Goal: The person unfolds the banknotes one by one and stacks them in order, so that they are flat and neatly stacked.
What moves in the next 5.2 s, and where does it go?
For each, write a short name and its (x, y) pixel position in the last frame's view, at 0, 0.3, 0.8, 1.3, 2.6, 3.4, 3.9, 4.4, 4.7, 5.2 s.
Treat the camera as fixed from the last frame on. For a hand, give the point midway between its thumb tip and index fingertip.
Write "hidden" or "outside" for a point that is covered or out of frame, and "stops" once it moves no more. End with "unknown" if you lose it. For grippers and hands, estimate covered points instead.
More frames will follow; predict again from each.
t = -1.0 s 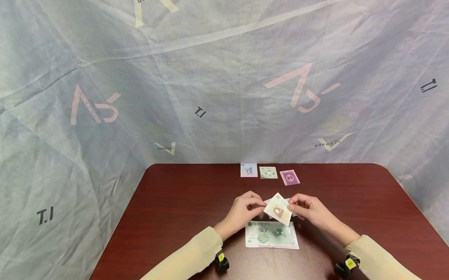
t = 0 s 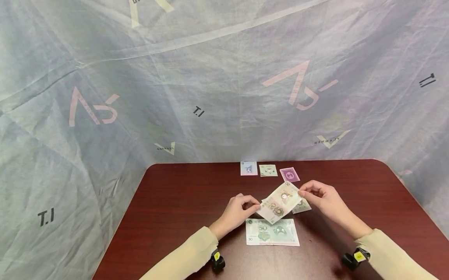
tan 20 banknote: (280, 203) (279, 196) (277, 199) (275, 204) (272, 226) (272, 230) stops
left hand: (261, 207) (258, 204) (256, 200) (252, 199) (251, 227) (251, 232) stops
right hand: (301, 193) (303, 192) (302, 197) (298, 203) (293, 227) (291, 231) stops

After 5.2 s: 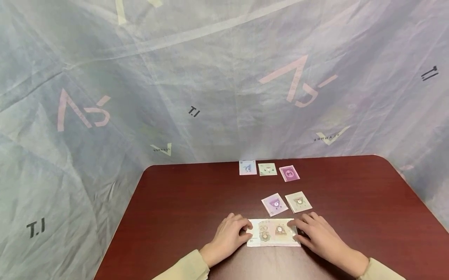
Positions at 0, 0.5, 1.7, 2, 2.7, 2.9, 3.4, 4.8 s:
blue 10 banknote: (248, 167) (248, 167) (248, 167) (249, 167) (245, 170) (242, 172) (243, 179) (265, 212)
left hand: (251, 234) (246, 213) (244, 175) (243, 174) (235, 174) (234, 174) (235, 182) (254, 208)

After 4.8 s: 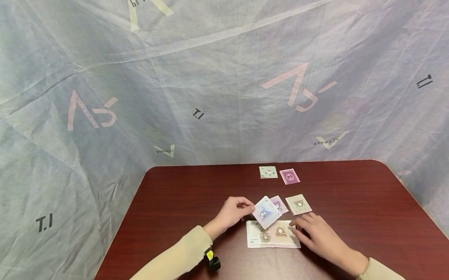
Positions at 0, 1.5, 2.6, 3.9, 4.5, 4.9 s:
blue 10 banknote: (266, 212) (275, 219) (278, 218) (275, 219) (275, 223) (273, 226)
left hand: (255, 209) (264, 216) (266, 211) (253, 217) (253, 216) (254, 223)
right hand: (293, 230) (286, 218) (290, 219) (300, 221) (299, 227) (296, 229)

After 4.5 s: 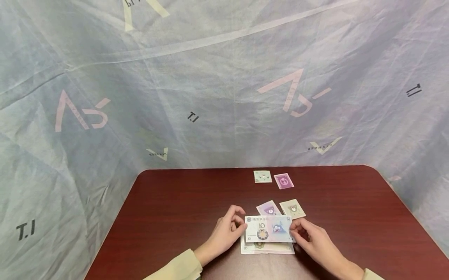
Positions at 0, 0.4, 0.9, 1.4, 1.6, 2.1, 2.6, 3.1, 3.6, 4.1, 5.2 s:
blue 10 banknote: (269, 229) (267, 232) (266, 235) (266, 239) stops
left hand: (247, 221) (248, 228) (248, 233) (246, 236) (247, 235) (247, 236) stops
right hand: (293, 233) (290, 235) (289, 238) (287, 241) (288, 241) (287, 242) (287, 242) (286, 242) (286, 241) (286, 239) (274, 204)

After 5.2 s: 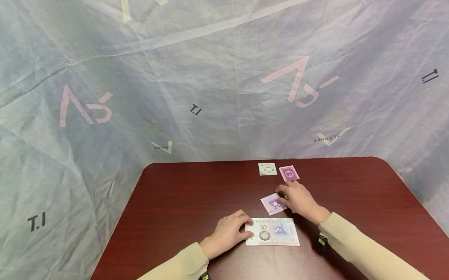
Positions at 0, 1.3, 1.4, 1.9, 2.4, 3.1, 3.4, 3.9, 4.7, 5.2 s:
light purple 5 banknote: (273, 204) (272, 200) (273, 200) (276, 195) (278, 199) (278, 206) (274, 207) (271, 208) (271, 212) (270, 216)
left hand: (254, 230) (254, 231) (253, 231) (253, 231) (253, 230) (252, 220) (257, 209) stops
right hand: (278, 197) (278, 193) (280, 193) (289, 196) (291, 200) (288, 202) (283, 203) (279, 206) (279, 212) (277, 203)

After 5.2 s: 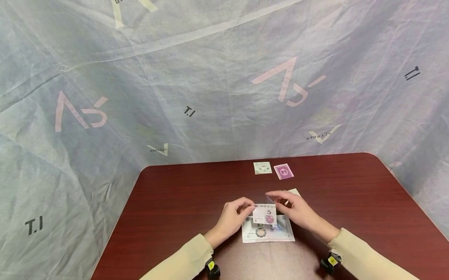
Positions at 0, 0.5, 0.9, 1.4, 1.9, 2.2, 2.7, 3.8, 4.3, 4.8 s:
light purple 5 banknote: (265, 213) (265, 211) (266, 210) (266, 209) (267, 215) (267, 223) (266, 227) stops
left hand: (256, 208) (251, 206) (247, 206) (244, 205) (247, 216) (249, 223) (247, 227) (249, 224) (251, 183) (257, 165)
right hand: (271, 200) (279, 202) (283, 202) (284, 201) (286, 213) (286, 221) (284, 226) stops

